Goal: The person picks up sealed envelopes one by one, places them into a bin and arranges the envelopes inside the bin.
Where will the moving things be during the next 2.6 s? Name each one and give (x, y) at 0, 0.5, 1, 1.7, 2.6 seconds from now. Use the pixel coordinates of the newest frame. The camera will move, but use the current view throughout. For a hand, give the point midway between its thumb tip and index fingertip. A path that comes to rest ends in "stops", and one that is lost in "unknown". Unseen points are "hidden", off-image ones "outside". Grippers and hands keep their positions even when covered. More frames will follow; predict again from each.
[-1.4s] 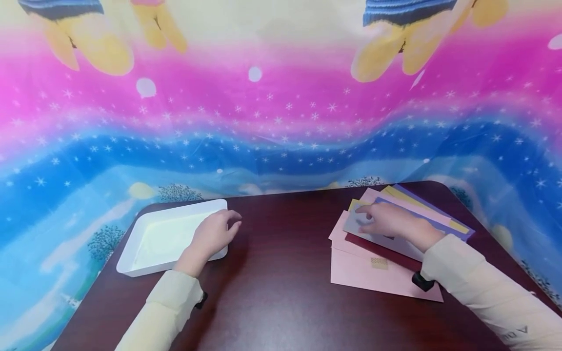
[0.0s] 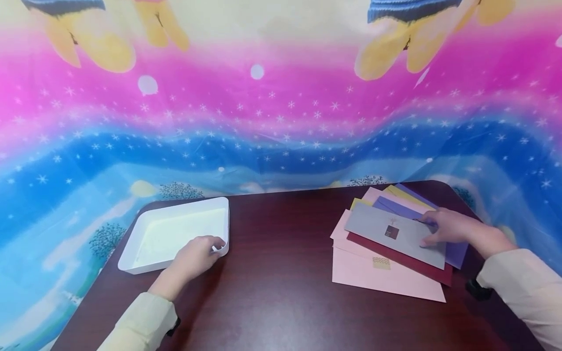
white plastic bin: (175, 234) (176, 234) (178, 236) (188, 235) (211, 233)
gray envelope: (395, 232) (395, 232) (395, 231) (392, 229) (379, 226)
left hand: (224, 252) (220, 253) (222, 256) (229, 257) (252, 256)

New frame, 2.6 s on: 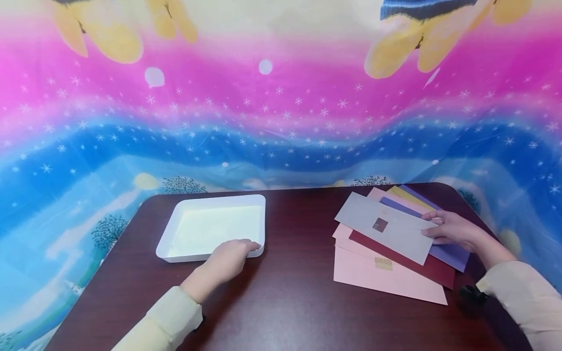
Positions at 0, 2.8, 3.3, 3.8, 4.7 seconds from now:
white plastic bin: (213, 228) (264, 225) stops
gray envelope: (385, 226) hidden hidden (367, 210) (321, 210)
left hand: (254, 253) (276, 231) (228, 217) (219, 215) (218, 219)

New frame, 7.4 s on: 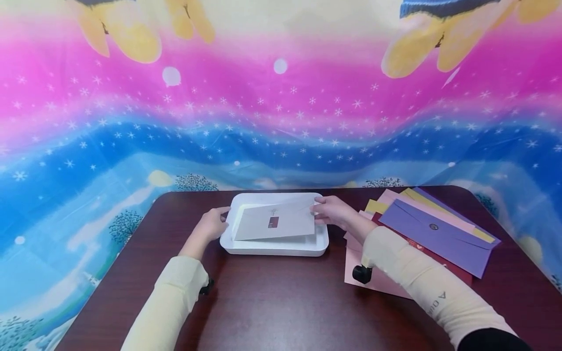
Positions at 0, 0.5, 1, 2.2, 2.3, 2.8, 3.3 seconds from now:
right hand: (316, 204) (313, 204) (310, 203) (350, 198) (357, 199) (389, 192) (413, 206)

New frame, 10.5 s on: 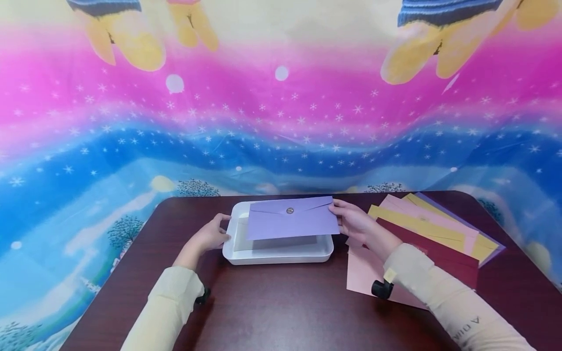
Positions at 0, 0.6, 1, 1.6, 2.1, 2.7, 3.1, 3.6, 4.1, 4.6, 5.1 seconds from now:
purple envelope: (292, 217) (284, 223) (282, 225) (281, 227) (281, 226) (278, 230) stops
right hand: (332, 203) (321, 208) (319, 208) (321, 208) (323, 210) (322, 210) (322, 207) (326, 203) (337, 202) (354, 213) (376, 227)

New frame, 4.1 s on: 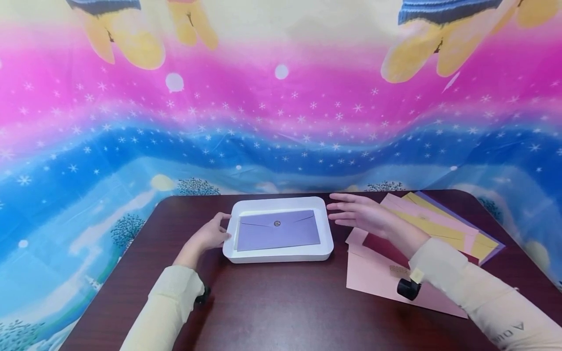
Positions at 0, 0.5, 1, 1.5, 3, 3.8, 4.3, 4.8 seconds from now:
dark red envelope: (395, 252) (395, 252) (395, 252) (395, 252) (395, 252) (414, 252) (412, 249) (409, 247)
right hand: (337, 201) (354, 212) (376, 226) (396, 244) (459, 258) (463, 262) unknown

